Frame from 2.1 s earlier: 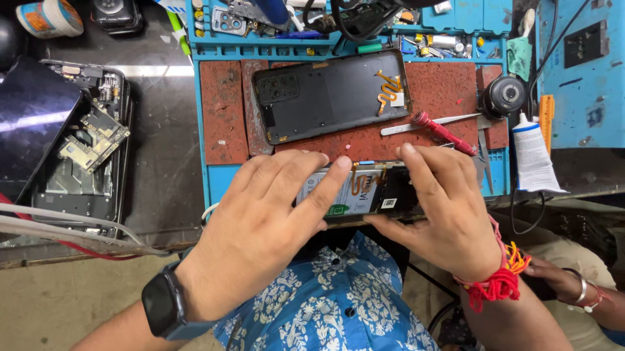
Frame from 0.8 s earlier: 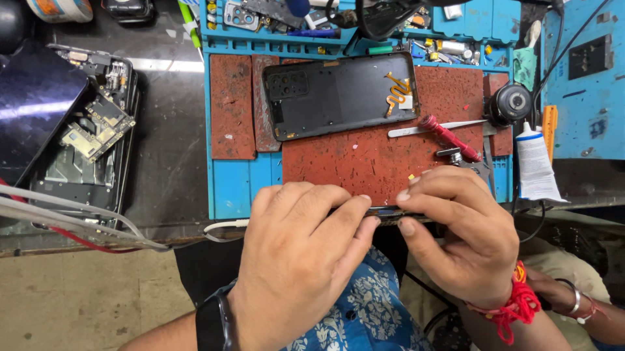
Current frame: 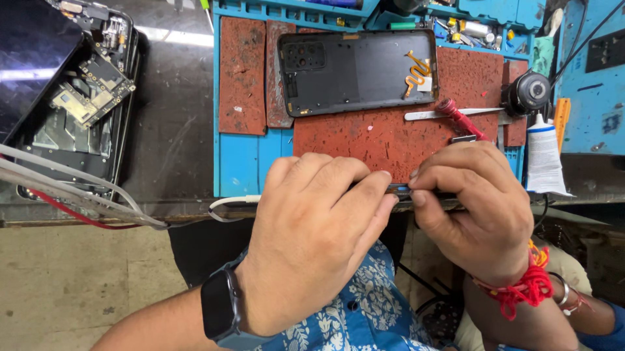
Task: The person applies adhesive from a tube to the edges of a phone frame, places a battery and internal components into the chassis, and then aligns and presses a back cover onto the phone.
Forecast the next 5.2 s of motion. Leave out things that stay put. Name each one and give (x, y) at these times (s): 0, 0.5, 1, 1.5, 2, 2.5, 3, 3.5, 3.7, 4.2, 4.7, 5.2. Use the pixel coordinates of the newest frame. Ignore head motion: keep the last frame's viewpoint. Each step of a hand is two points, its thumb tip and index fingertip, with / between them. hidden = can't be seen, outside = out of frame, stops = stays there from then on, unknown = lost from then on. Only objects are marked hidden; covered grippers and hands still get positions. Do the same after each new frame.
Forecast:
open phone chassis with battery: (398, 192) (401, 185) (402, 187) (401, 188) (399, 187) (400, 186) (377, 182) (364, 181) (356, 181) stops
orange flex cable with white tab: (418, 74) (418, 74) (418, 74) (418, 74) (418, 74) (418, 74) (418, 74) (418, 74) (421, 82) (431, 76) hidden hidden
left hand: (392, 207)/(389, 177) (392, 202)/(386, 170) (389, 203)/(390, 171) (390, 205)/(389, 176) (391, 204)/(390, 175) (393, 193)/(391, 166) (378, 176)/(370, 127) (360, 192)/(348, 102) (350, 194)/(341, 111) (285, 168)/(280, 111) (289, 60)/(278, 23) (280, 35)/(275, 12)
right hand: (412, 186)/(424, 180) (414, 173)/(422, 170) (419, 175)/(420, 172) (413, 193)/(415, 178) (413, 185)/(414, 177) (424, 173)/(433, 160) (464, 188)/(477, 176) (460, 133)/(469, 119) (425, 104)/(434, 83) (449, 82)/(449, 64) (473, 87)/(490, 66) (452, 66)/(471, 41)

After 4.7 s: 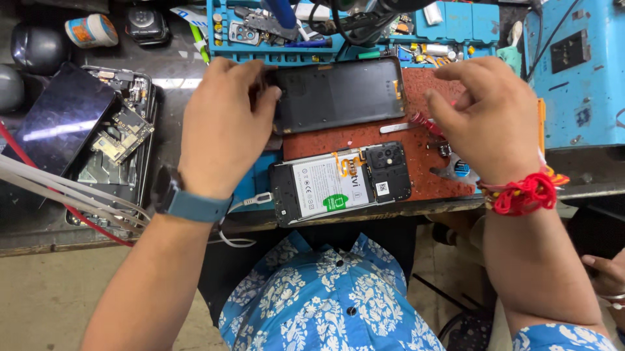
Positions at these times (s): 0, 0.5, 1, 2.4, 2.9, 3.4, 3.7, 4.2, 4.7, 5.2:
dark teal phone back cover: (334, 95) (333, 92) (351, 90) (211, 238) (221, 223) (237, 132) (240, 116) (246, 110) (257, 104) (237, 118)
small camera lens cover: hidden hidden hidden (326, 120) (348, 111) (407, 164) (415, 163) (414, 158) (378, 158) (379, 156)
left hand: (272, 92)/(261, 65) (261, 75)/(255, 59) (273, 106)/(266, 94) (187, 222)/(178, 182) (195, 210)/(199, 173) (217, 99)/(217, 66) (230, 78)/(234, 50) (233, 95)/(222, 55) (258, 121)/(250, 76) (358, 192)/(367, 159)
right hand: (430, 94)/(440, 76) (407, 79)/(417, 58) (436, 85)/(433, 79) (335, 125)/(333, 92) (351, 122)/(347, 106) (419, 159)/(409, 142) (420, 165)/(409, 143) (425, 165)/(418, 144) (391, 156)/(383, 144) (395, 165)/(392, 151)

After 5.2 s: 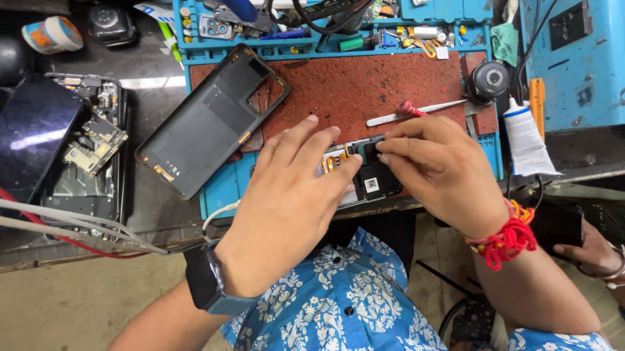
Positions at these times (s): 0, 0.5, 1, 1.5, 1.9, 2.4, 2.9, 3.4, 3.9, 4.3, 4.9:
dark teal phone back cover: (213, 120) (213, 120) (213, 120) (213, 120) (213, 120) (225, 113) (246, 154) (355, 316) (358, 319) (359, 311) (362, 309)
left hand: (347, 191)/(355, 156) (370, 207)/(363, 156) (376, 211)/(363, 156) (372, 200)/(363, 155) (375, 201)/(363, 152) (245, 163)/(188, 88) (247, 226)/(205, 132) (318, 337)/(342, 315) (327, 342)/(342, 337) (301, 298)/(319, 254) (245, 233)/(238, 214)
right hand: (388, 159)/(383, 145) (396, 164)/(386, 149) (407, 176)/(389, 156) (406, 182)/(379, 147) (435, 180)/(438, 168) (424, 204)/(435, 201) (428, 217)/(451, 212) (400, 303)/(418, 310) (404, 349)/(374, 312) (415, 334)/(393, 284) (415, 337)/(391, 272)

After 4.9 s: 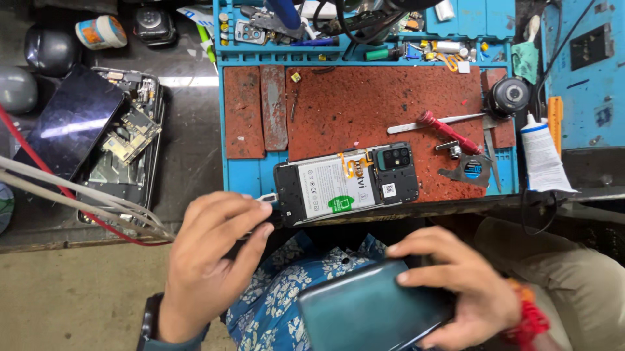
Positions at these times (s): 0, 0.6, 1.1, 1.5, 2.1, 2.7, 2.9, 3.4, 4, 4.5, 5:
dark teal phone back cover: (376, 308) (339, 310) (372, 274) (362, 227) (366, 271) (502, 89) (488, 62) (485, 44) stops
small camera lens cover: (394, 158) (394, 158) (394, 158) (394, 158) (394, 158) (394, 158) (394, 158) (406, 152) (403, 147) hidden hidden
white and blue adhesive tube: (543, 159) (543, 159) (543, 159) (543, 159) (543, 159) (543, 159) (543, 159) (543, 159) (547, 147) stops
left hand: (267, 227)/(262, 208) (264, 233)/(259, 223) (286, 259)/(277, 207) (285, 252)/(277, 193) (290, 283)/(283, 225) (309, 215)/(309, 180) (373, 189)/(380, 154) (380, 173)/(395, 144) (390, 174)/(405, 156) (404, 154)/(414, 149) (397, 151)/(398, 146)
right hand: (427, 341)/(405, 275) (384, 350)/(365, 288) (411, 306)/(415, 249) (410, 266)/(425, 202) (397, 296)/(404, 246) (484, 156)/(539, 109) (483, 112)/(531, 71) (544, 137)/(578, 120) (523, 154)/(552, 136) stops

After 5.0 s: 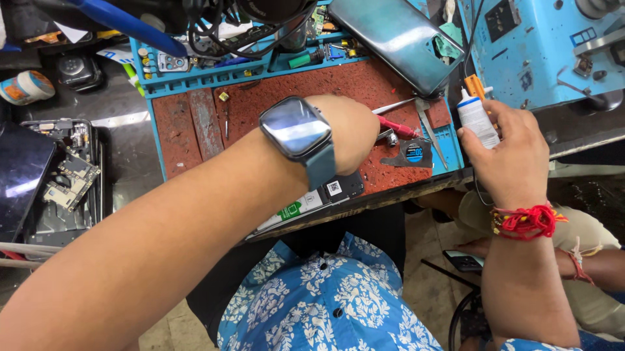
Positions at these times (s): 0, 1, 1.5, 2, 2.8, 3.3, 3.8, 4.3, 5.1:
small camera lens cover: hidden (331, 163) (323, 272) hidden hidden hidden hidden hidden hidden
white and blue adhesive tube: (478, 122) (525, 124) (380, 263) (383, 252) (382, 174) (378, 173) (378, 168) (379, 146) (312, 154)
left hand: (341, 154)/(343, 148) (323, 181)/(340, 154) (349, 293)/(358, 247) (367, 302)/(356, 235) (347, 290)/(353, 262) (347, 294)/(354, 267) (348, 297)/(356, 272) (349, 301)/(357, 275) (349, 311)/(358, 281)
right hand: (465, 130)/(486, 111) (512, 133)/(541, 111) (408, 263)/(399, 230) (423, 239)/(408, 220) (422, 176)/(425, 160) (421, 173)/(423, 160) (422, 167)/(422, 153) (420, 144)/(425, 127) (375, 146)/(358, 127)

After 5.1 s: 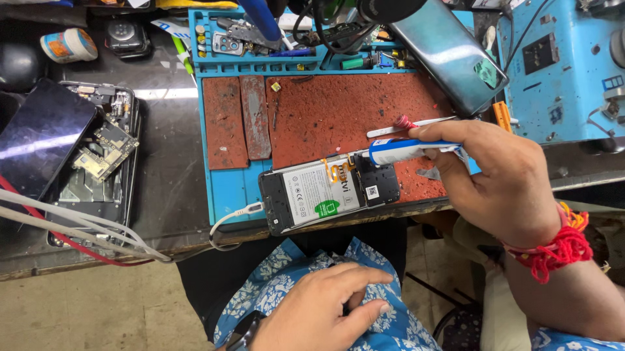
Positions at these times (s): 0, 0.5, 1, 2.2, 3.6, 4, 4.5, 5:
small camera lens cover: hidden hidden hidden hidden (371, 245) (326, 269) (341, 253) hidden
white and blue adhesive tube: (410, 150) (429, 143) (422, 154) (560, 108) (494, 108) stops
left hand: (381, 310)/(387, 282) (384, 312)/(388, 282) (384, 315)/(388, 283) (323, 302)/(347, 265) (360, 271)/(351, 217) (317, 264)/(342, 251) (341, 227)/(358, 247) (341, 222)/(363, 257)
right hand: (434, 152)/(425, 131) (457, 141)/(443, 121) (454, 154)/(446, 132) (581, 120)/(601, 101) (374, 266)/(390, 245) (385, 264)/(386, 250) (355, 268)/(356, 257) (342, 259)/(341, 241)

